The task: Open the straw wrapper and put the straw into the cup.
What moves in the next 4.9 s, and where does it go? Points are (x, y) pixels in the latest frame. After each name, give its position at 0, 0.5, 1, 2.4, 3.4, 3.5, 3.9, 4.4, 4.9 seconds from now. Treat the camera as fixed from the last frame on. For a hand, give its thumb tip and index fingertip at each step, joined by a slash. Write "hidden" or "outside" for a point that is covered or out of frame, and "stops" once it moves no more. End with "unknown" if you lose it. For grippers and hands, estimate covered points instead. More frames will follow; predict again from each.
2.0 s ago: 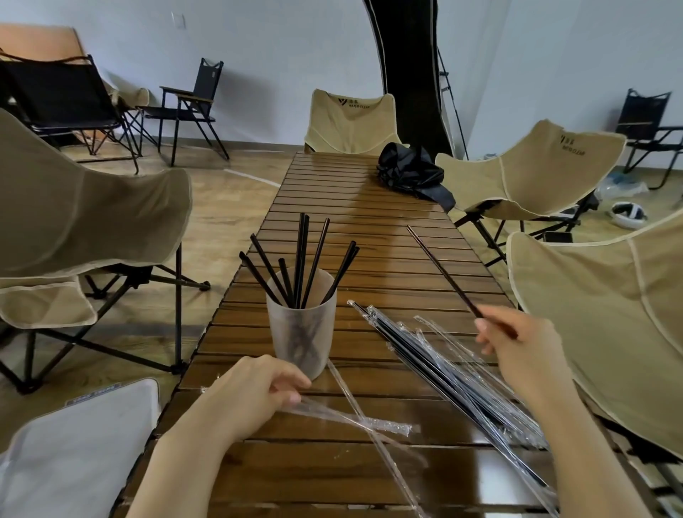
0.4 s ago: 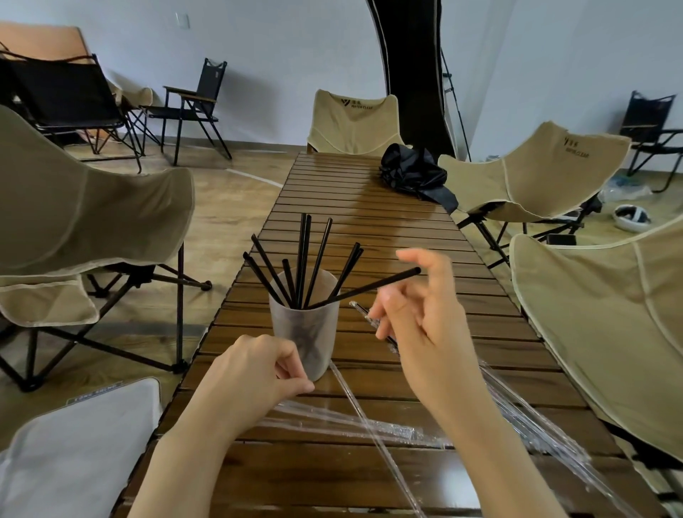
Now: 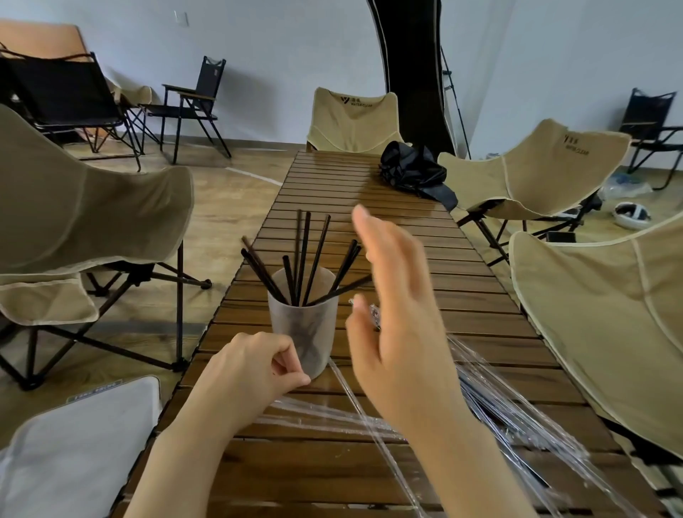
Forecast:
black straw: hidden hidden (440, 393) (370, 378) (357, 394) (356, 397) (358, 391) (353, 387) (344, 388)
clear straw wrapper: hidden hidden (440, 393) (370, 378) (357, 394) (356, 397) (358, 391) (353, 387) (344, 388)
left hand: (312, 379)/(300, 377) (315, 383)/(301, 381) (329, 393)/(319, 392) (339, 372)/(343, 399) (330, 389)/(315, 424) (333, 391)/(321, 426) (345, 381)/(345, 412) (327, 379)/(313, 412) (336, 381)/(323, 407)
right hand: (356, 292)/(360, 208) (381, 324)/(399, 256) (433, 388)/(428, 379) (391, 380)/(392, 387) (441, 396)/(431, 397) (433, 397)/(423, 398) (430, 389)/(424, 390) (433, 386)/(430, 391) (419, 384)/(414, 387)

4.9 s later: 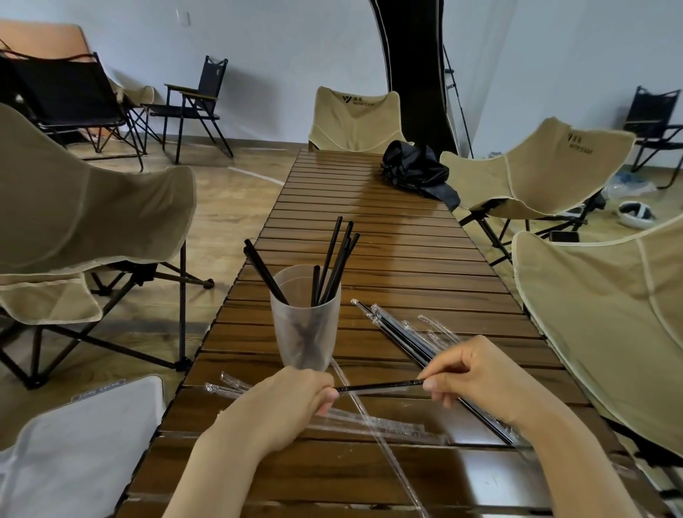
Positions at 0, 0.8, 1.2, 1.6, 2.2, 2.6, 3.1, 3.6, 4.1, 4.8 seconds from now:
black straw: (347, 389) (339, 386) (328, 374) (332, 376) (325, 386) (323, 373) (324, 377) (326, 376) (328, 376) (328, 371)
clear straw wrapper: (347, 389) (339, 386) (328, 374) (332, 376) (325, 386) (323, 373) (324, 377) (326, 376) stops
left hand: (338, 382)/(326, 407) (324, 379)/(321, 395) (344, 365)/(338, 395) (350, 365)/(340, 392) (361, 379)/(350, 395) (340, 365)/(334, 394) (346, 372)/(338, 398) (345, 368)/(339, 399) (342, 369)/(341, 399) (319, 367)/(317, 398)
right hand: (422, 385)/(416, 387) (414, 387)/(409, 393) (407, 375)/(400, 370) (398, 383)/(391, 386) (373, 391)/(366, 397) (390, 382)/(387, 384) (388, 376)/(383, 388) (369, 383)/(363, 379) (404, 372)/(401, 381) (418, 363)/(413, 360)

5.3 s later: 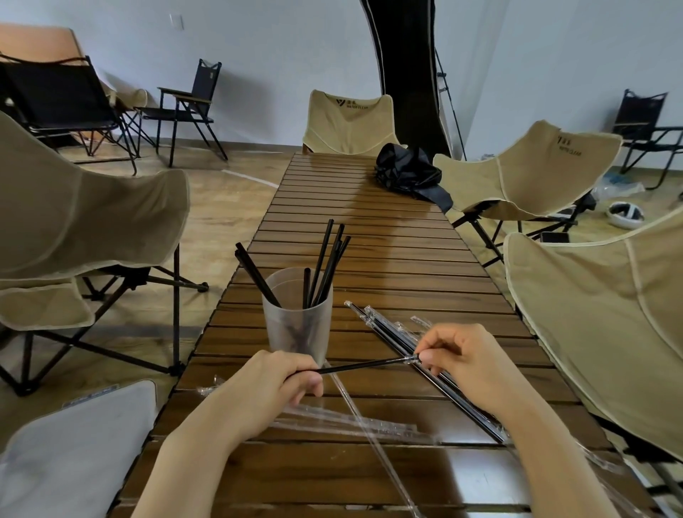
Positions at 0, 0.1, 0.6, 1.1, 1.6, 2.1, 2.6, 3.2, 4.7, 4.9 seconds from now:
black straw: (326, 371) (331, 369) (351, 354) (441, 343) (434, 343) (499, 315) (505, 302) (492, 277) (288, 296) hidden
clear straw wrapper: (320, 372) (324, 370) (322, 362) (336, 367) (340, 392) (334, 388) (342, 436) (343, 371) (327, 416) (326, 416)
left hand: (322, 366)/(325, 393) (322, 367)/(328, 393) (306, 362)/(314, 388) (313, 371)/(322, 393) (317, 385)/(332, 387) (314, 391)/(316, 397) (312, 404)/(331, 387) (352, 378)/(354, 390) (344, 411)/(334, 406) (341, 404)/(334, 400)
right hand: (421, 354)/(415, 361) (428, 353)/(423, 360) (448, 331)/(437, 327) (530, 318)/(522, 314) (495, 303)/(474, 305) (571, 284)/(569, 282) (550, 266)/(551, 251) (504, 271)/(498, 255) (355, 294)/(365, 269) (398, 367)/(404, 337)

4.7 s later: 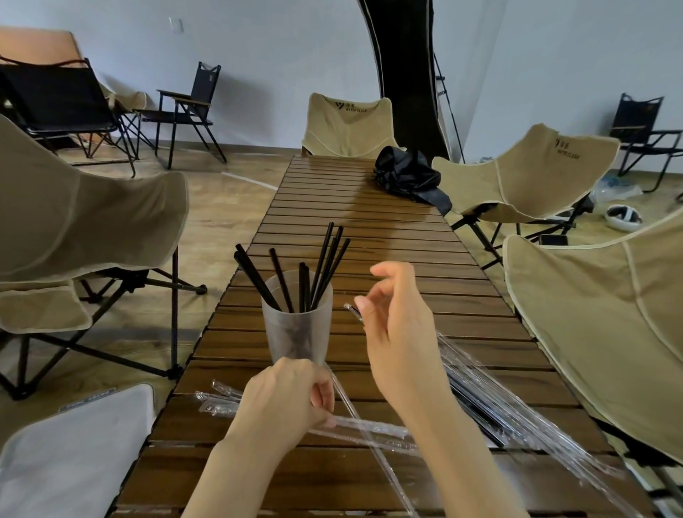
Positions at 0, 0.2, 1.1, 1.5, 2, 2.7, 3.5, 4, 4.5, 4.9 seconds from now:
black straw: hidden (428, 378) (383, 386) (371, 378) (359, 385) (341, 377) (331, 390) (326, 374) (330, 377) (329, 381)
clear straw wrapper: hidden (428, 378) (383, 386) (371, 378) (359, 385) (341, 377) (331, 390) (326, 374) (330, 377) (329, 381)
left hand: (344, 415)/(334, 410) (341, 408)/(334, 404) (376, 377)/(385, 375) (335, 370)/(341, 388) (336, 379)/(341, 392) (305, 373)/(308, 400) (317, 382)/(320, 405) (313, 367)/(316, 389) (320, 371)/(326, 380) (319, 373)/(324, 390)
right hand: (355, 297)/(365, 272) (398, 370)/(404, 340) (395, 392)/(394, 388) (423, 382)/(428, 399) (398, 383)/(415, 411) (420, 375)/(416, 394) (394, 393)/(400, 418) (395, 382)/(396, 397) (399, 384)/(408, 410) (382, 383)/(384, 399)

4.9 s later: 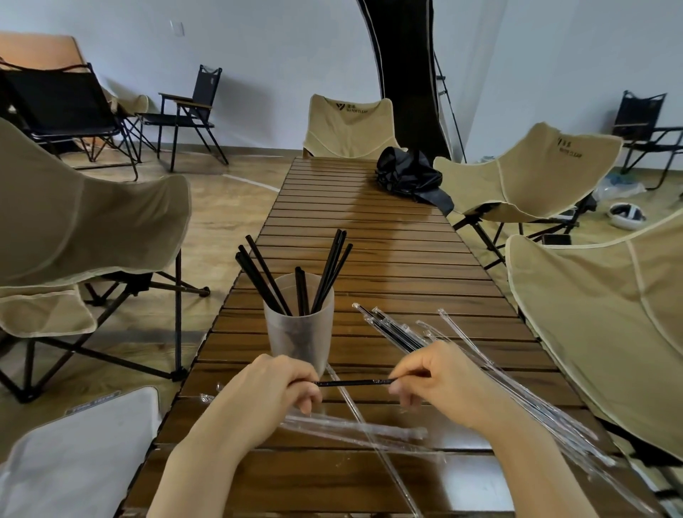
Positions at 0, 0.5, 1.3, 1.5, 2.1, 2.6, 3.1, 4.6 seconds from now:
black straw: (333, 383) (323, 383) (328, 382) (329, 387) (329, 385) (331, 372) (338, 364) (372, 356)
clear straw wrapper: (333, 383) (323, 383) (328, 382) (329, 387) (328, 385) (321, 374) (320, 368) (322, 378)
left hand: (322, 376)/(328, 392) (311, 378)/(316, 398) (317, 381)/(322, 402) (322, 382)/(327, 401) (318, 386)/(326, 400) (306, 380)/(318, 386) (301, 374)/(312, 377) (326, 384)/(340, 385)
right hand: (385, 385)/(388, 401) (398, 381)/(404, 405) (403, 383)/(397, 385) (404, 382)/(398, 389) (408, 383)/(401, 387) (435, 355)/(427, 359) (451, 342)/(444, 347) (456, 318)/(448, 308)

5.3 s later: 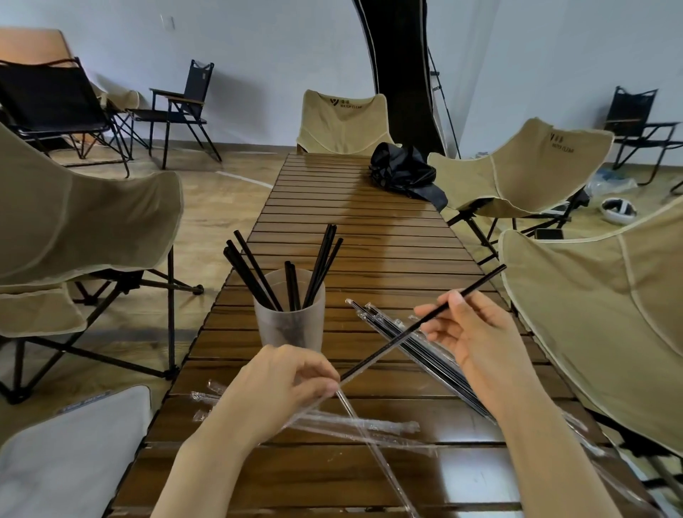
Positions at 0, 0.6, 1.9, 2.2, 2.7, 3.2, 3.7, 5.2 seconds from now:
black straw: (411, 330) (479, 283) (292, 296) stops
clear straw wrapper: (309, 407) (310, 416) (323, 428) stops
black straw in clear wrapper: hidden hidden hidden hidden (435, 371) (439, 378) (395, 376) (348, 371)
left hand: (350, 384)/(350, 384) (329, 400)/(340, 398) (341, 387)/(341, 379) (339, 387)/(337, 378) (330, 374)/(334, 368) (329, 378)/(336, 373) (379, 381)/(390, 361) (303, 366)/(307, 380)
right hand: (450, 299)/(436, 303) (497, 262)/(481, 265) (337, 282)/(319, 234) (329, 319)/(312, 254) (433, 391)/(433, 368) (432, 380)/(435, 380) (422, 386)/(443, 408) (417, 375)/(411, 389)

